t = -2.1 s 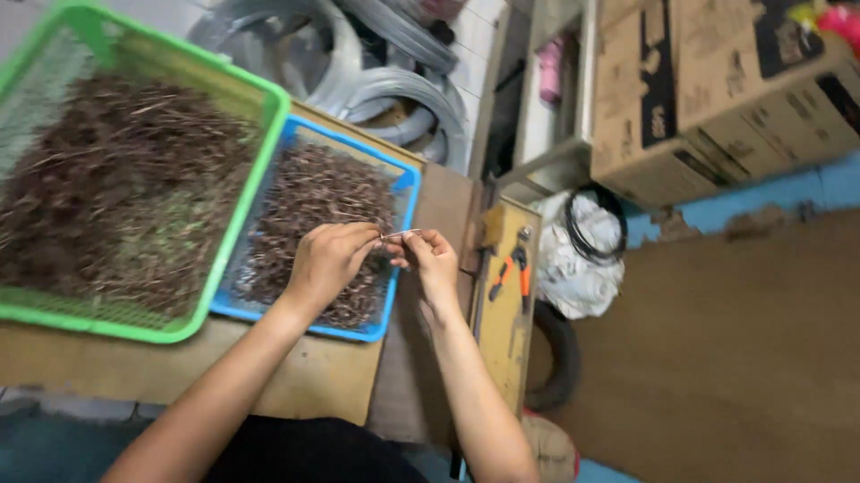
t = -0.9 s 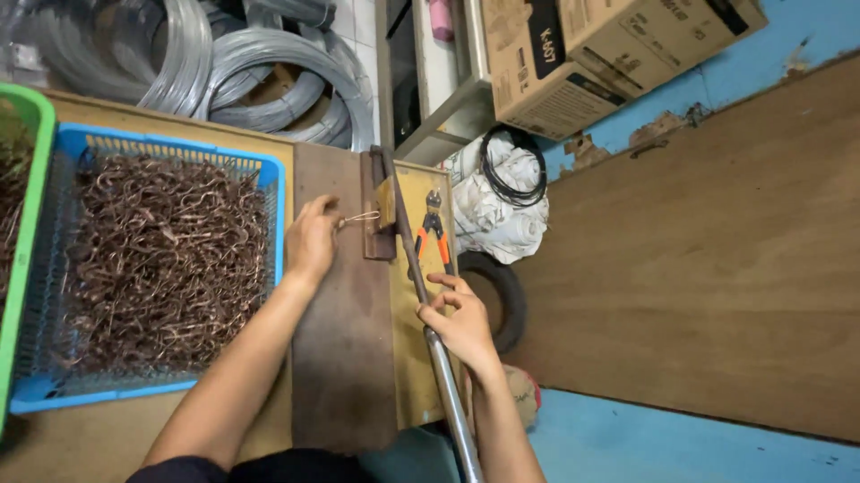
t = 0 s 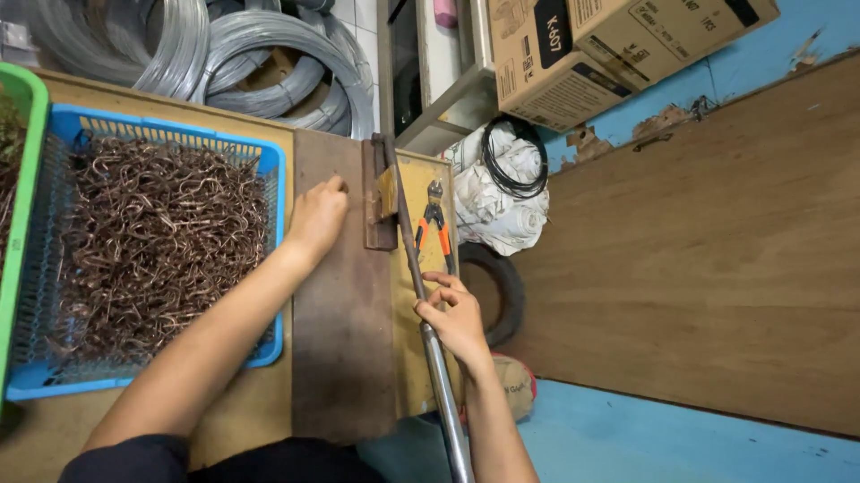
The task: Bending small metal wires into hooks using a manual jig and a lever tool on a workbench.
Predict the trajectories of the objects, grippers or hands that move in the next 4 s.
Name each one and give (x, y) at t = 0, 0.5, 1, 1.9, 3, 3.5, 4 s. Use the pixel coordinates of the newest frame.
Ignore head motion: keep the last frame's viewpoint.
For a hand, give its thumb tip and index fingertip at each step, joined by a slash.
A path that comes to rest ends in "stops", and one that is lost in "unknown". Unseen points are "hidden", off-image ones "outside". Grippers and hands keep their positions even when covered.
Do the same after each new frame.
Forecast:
long steel lever bar: (427, 329) (425, 330) (421, 329) (403, 340) (398, 325) (393, 316) (396, 323)
small copper wire piece: (364, 209) (367, 210) (370, 207) (381, 203) hidden hidden hidden
left hand: (343, 211)/(338, 204) (350, 210)/(355, 210) (359, 213)/(359, 213) (377, 205)/(374, 206) (382, 203)/(379, 204) (382, 201)/(381, 201) (385, 200)/(382, 193)
right hand: (418, 305)/(427, 313) (416, 308)/(425, 314) (413, 311)/(422, 316) (394, 317)/(406, 322) (402, 259)/(388, 305) (398, 265)/(380, 309) (400, 270)/(385, 307)

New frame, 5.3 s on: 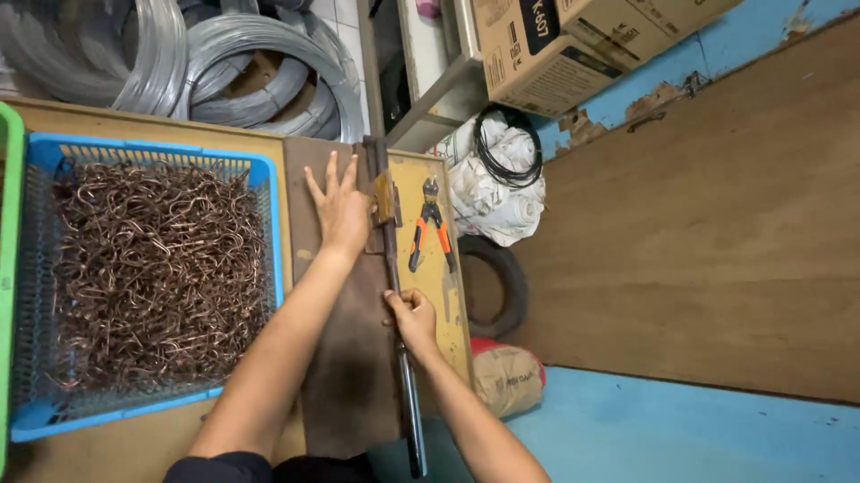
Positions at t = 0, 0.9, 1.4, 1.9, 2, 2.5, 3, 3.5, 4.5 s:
long steel lever bar: (400, 335) (449, 295) (431, 325) (404, 344) (404, 343) (404, 350) (385, 310) stops
small copper wire piece: hidden (366, 221) (367, 234) (362, 253) (355, 253) (348, 260) (225, 297) hidden hidden
left hand: (376, 212)/(372, 207) (366, 222)/(366, 211) (358, 235)/(356, 230) (347, 257)/(348, 253) (342, 257)/(342, 253) (338, 262)/(336, 259) (211, 316)/(209, 309) (155, 228)/(145, 211) outside
right hand: (387, 292)/(394, 299) (418, 251)/(425, 258) (409, 276)/(419, 279) (392, 296)/(404, 294) (392, 296)/(403, 294) (391, 301)/(403, 300) (239, 289)/(240, 263) (202, 178)/(210, 166) outside

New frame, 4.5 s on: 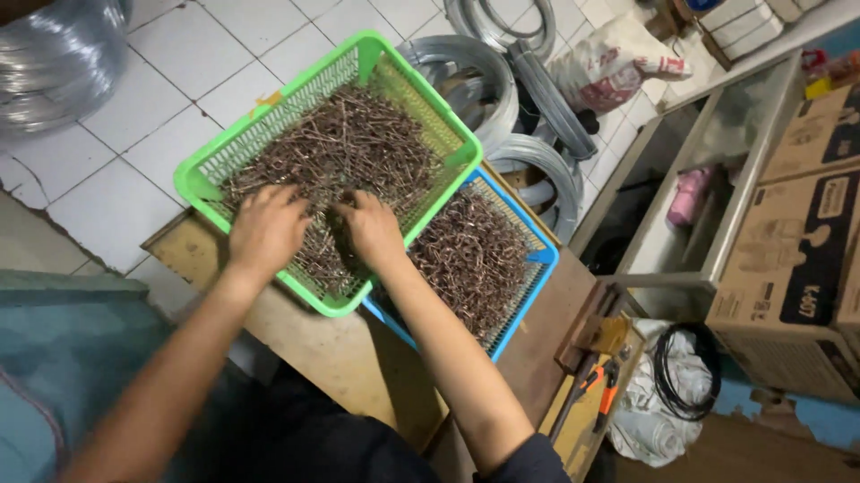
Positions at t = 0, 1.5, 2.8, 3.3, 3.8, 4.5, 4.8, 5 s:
long steel lever bar: (558, 423) hidden outside (585, 476) (582, 477) (583, 473) (577, 465) (584, 463)
small copper wire piece: hidden (557, 340) (579, 330) (592, 337) stops
left hand: (308, 223)/(306, 207) (531, 340)/(542, 328) (568, 324)/(569, 323) (589, 334)/(589, 330) (595, 337)/(594, 330) stops
right hand: (341, 218)/(333, 210) (580, 345)/(566, 347) (591, 455)/(595, 463) (577, 452)/(582, 460) (575, 451)/(582, 460) (575, 437)/(561, 436) (610, 410)/(556, 417) (613, 404)/(576, 430)

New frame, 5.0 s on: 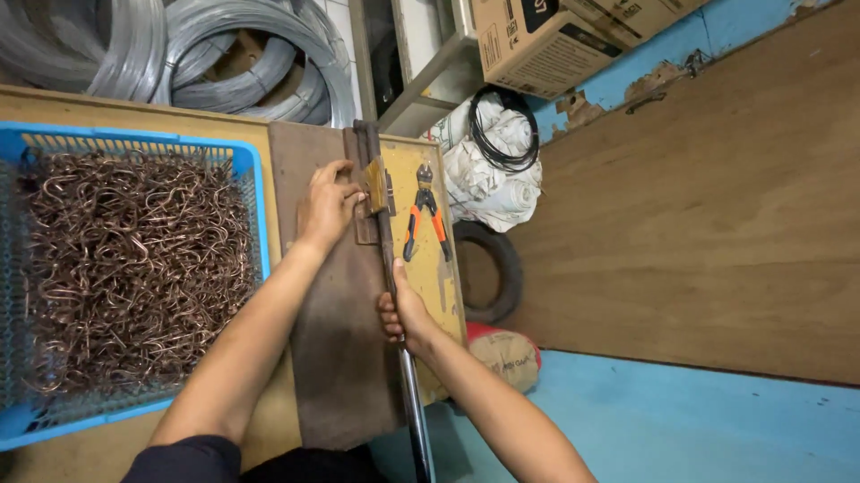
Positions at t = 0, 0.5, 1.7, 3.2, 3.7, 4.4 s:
long steel lever bar: (402, 338) (398, 329) (395, 333) (445, 321) (446, 318) (415, 340)
small copper wire piece: (370, 195) (368, 195) hidden (371, 216) (372, 216) (350, 229)
left hand: (363, 196)/(362, 193) (365, 198)/(363, 198) (370, 202)/(367, 195) (365, 218)/(365, 213) (361, 220)/(362, 209) (334, 245)/(336, 242)
right hand: (401, 256)/(389, 306) (393, 262)/(383, 307) (394, 266)/(379, 309) (411, 265)/(421, 272) (410, 264)/(420, 272) (392, 284)/(405, 288)

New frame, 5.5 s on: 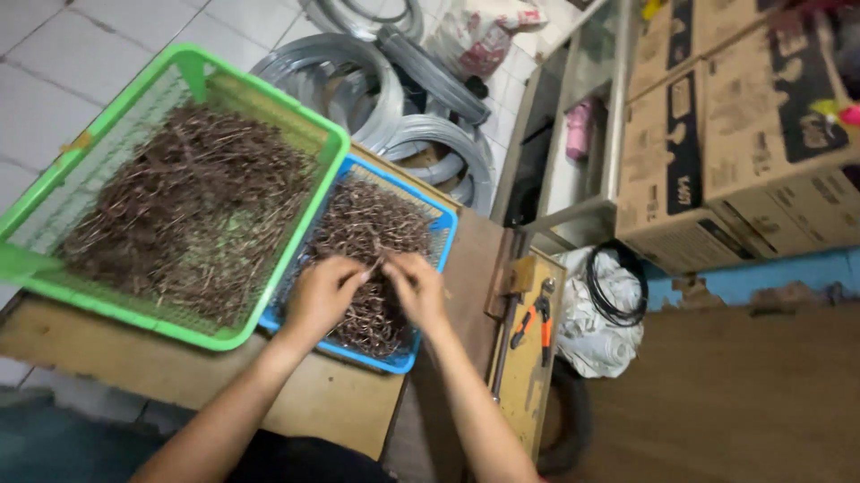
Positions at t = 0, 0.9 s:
left hand: (366, 275)/(367, 272) (370, 220)/(366, 215)
right hand: (383, 267)/(385, 256) (384, 221)/(385, 211)

